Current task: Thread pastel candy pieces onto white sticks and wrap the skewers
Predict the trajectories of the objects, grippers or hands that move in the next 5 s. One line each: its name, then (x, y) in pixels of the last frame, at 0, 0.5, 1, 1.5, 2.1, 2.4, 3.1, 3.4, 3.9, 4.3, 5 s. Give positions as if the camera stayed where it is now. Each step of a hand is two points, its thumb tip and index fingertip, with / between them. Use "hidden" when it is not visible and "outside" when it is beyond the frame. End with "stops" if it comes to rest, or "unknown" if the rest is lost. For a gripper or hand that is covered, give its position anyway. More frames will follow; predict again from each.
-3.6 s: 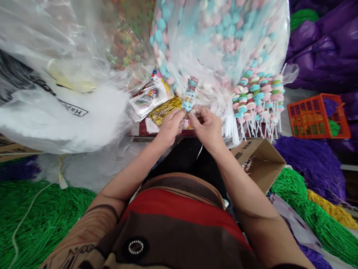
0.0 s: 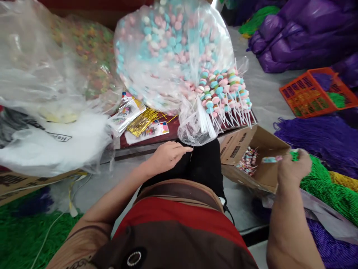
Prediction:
clear printed candy wrapper: (148, 132) (157, 130) (151, 128) (160, 131) (169, 132) (172, 134) (170, 129) (164, 116) (159, 110) (158, 111) (160, 122)
pastel candy skewer on white stick: hidden hidden hidden hidden hidden hidden hidden hidden hidden (220, 99) (198, 122)
left hand: (183, 151)/(192, 150) (162, 126)/(159, 126) (158, 121)/(159, 121) (168, 129)/(165, 130) (172, 129)/(166, 138) (177, 128)/(174, 133) (176, 124)/(175, 126) (164, 115)/(164, 118) (162, 111)/(161, 114) (159, 110)/(160, 114) (165, 120)/(166, 121)
right hand: (285, 146)/(294, 151) (204, 133)/(199, 128) (164, 120)/(165, 124) (175, 120)/(178, 118) (177, 124)/(184, 132) (181, 120)/(190, 139) (181, 116)/(195, 133) (228, 88)/(229, 92) (231, 90)/(228, 94) (224, 112)/(219, 113) (223, 128)/(218, 128)

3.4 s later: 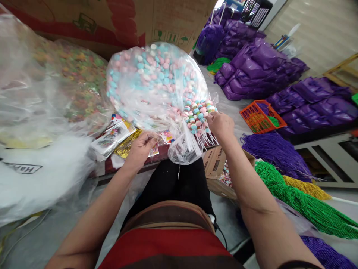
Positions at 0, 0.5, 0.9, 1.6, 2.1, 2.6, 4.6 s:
clear printed candy wrapper: (158, 140) (155, 135) (155, 136) (157, 146) (164, 149) (169, 154) (173, 130)
pastel candy skewer on white stick: hidden hidden (205, 125) (187, 144) (188, 148) (183, 153) (173, 132)
left hand: (157, 138)/(156, 140) (156, 135)/(153, 136) (153, 134)/(153, 137) (159, 143)/(158, 144) (163, 145)/(163, 146) (169, 148)/(167, 148) unknown
right hand: (208, 115)/(209, 117) (210, 116)/(207, 119) (208, 135)/(204, 135) (209, 149)/(205, 149) (208, 151)/(206, 150) (202, 157)/(203, 162) (179, 159)/(176, 164)

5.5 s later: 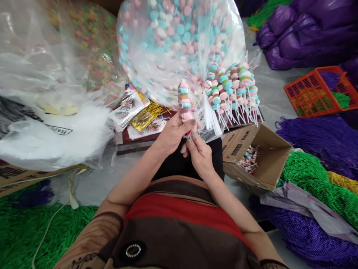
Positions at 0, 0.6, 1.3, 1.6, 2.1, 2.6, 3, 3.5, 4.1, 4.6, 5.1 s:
clear printed candy wrapper: (185, 104) (198, 122) (198, 127) (196, 130) (195, 128) (202, 129) (181, 100) (184, 106) (194, 114) (195, 127) (185, 124)
pastel candy skewer on white stick: (186, 108) (197, 123) (198, 129) (196, 131) (194, 129) (201, 131) (182, 103) (186, 109) (194, 117) (195, 128) (185, 124)
left hand: (198, 116)/(194, 119) (200, 136)/(196, 145) (202, 140)/(195, 150) (202, 140)/(189, 150) (198, 136)/(189, 146) (200, 138)/(196, 146) (190, 106)/(200, 118) (202, 122)/(210, 126) (203, 129)/(199, 138) (196, 135)/(190, 143) (185, 131)/(178, 140)
right hand: (187, 139)/(181, 137) (220, 124)/(223, 103) (203, 125)/(202, 114) (202, 124)/(199, 119) (204, 124)/(203, 115) (224, 115)/(226, 97) (188, 138)/(185, 134) (194, 132)/(192, 145) (189, 141)/(185, 151) (206, 131)/(202, 114) (188, 130)/(184, 112)

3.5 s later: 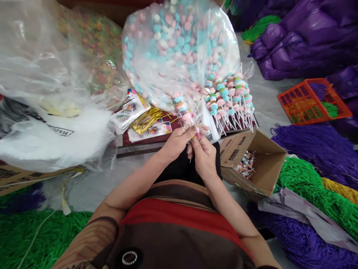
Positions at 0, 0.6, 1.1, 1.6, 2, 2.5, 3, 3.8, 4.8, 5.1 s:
clear printed candy wrapper: (183, 111) (193, 119) (194, 131) (184, 128) (185, 132) (186, 131) (188, 136) (187, 136) (188, 138) (185, 136)
pastel candy skewer on white stick: (185, 114) (192, 121) (193, 131) (184, 128) (185, 132) (186, 132) (187, 138) (187, 136) (187, 139) (185, 137)
left hand: (200, 126)/(207, 130) (201, 132)/(198, 141) (194, 139)/(188, 146) (184, 135)/(177, 144) (186, 139)/(179, 149) (188, 141)/(182, 152) (187, 152)/(182, 153) (188, 147)/(188, 154) (189, 147)/(186, 156) (185, 141)/(184, 147)
right hand: (192, 136)/(191, 149) (188, 144)/(183, 154) (204, 135)/(200, 118) (187, 133)/(183, 116) (184, 131)/(182, 126) (188, 133)/(182, 123) (182, 134)/(177, 136) (187, 139)/(183, 123) (191, 136)/(183, 131) (195, 131)/(183, 123)

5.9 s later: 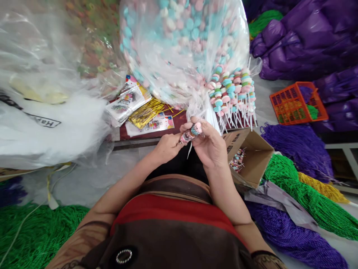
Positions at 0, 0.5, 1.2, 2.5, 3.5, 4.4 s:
clear printed candy wrapper: (191, 134) (191, 137) (191, 131) (144, 112) (177, 114) (183, 110)
pastel candy skewer on white stick: (190, 134) (190, 138) (190, 132) (144, 115) (175, 117) (181, 113)
gold twist tie: hidden hidden hidden (166, 110) (176, 127) (184, 128)
left hand: (188, 140)/(184, 145) (188, 143)/(183, 149) (193, 141)/(187, 147) (152, 126)/(149, 130) (184, 132)/(172, 137) (182, 124)/(180, 129)
right hand: (201, 122)/(192, 120) (199, 126)/(194, 124) (198, 128)/(193, 120) (171, 110)/(165, 110) (176, 130)/(177, 129) (192, 129)/(189, 133)

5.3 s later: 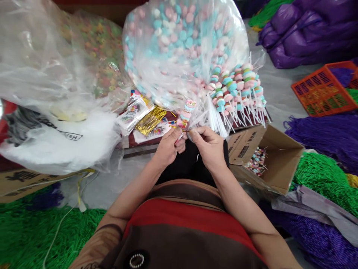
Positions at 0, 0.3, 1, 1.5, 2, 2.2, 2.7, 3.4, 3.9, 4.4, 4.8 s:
clear printed candy wrapper: (187, 113) (196, 121) (204, 129) (197, 131) (200, 127) (202, 129) (209, 131) (208, 123) (208, 125) (199, 133) (191, 135)
pastel candy skewer on white stick: (186, 116) (194, 124) (202, 132) (197, 134) (199, 131) (200, 132) (206, 134) (206, 126) (206, 129) (195, 133) (188, 136)
gold twist tie: (185, 132) (189, 138) (199, 150) (195, 151) (196, 149) (198, 152) (199, 152) (199, 140) (198, 140) (180, 132) (194, 143)
left hand: (184, 122)/(183, 138) (190, 131)/(185, 149) (191, 135)/(186, 162) (183, 140)/(186, 167) (196, 140)/(195, 163) (199, 149)/(191, 155) (198, 152)/(197, 144) (203, 147)/(201, 134) (201, 145)/(206, 135) (182, 126)/(198, 154) unknown
right hand: (190, 131)/(189, 136) (190, 134)/(189, 134) (207, 154)/(194, 149) (207, 157)/(197, 158) (205, 144)/(199, 152) (205, 151)/(198, 157) (206, 160)/(196, 156) (198, 142)/(199, 147) (200, 141)/(201, 145) (200, 136)/(199, 138) (187, 138)/(189, 142)

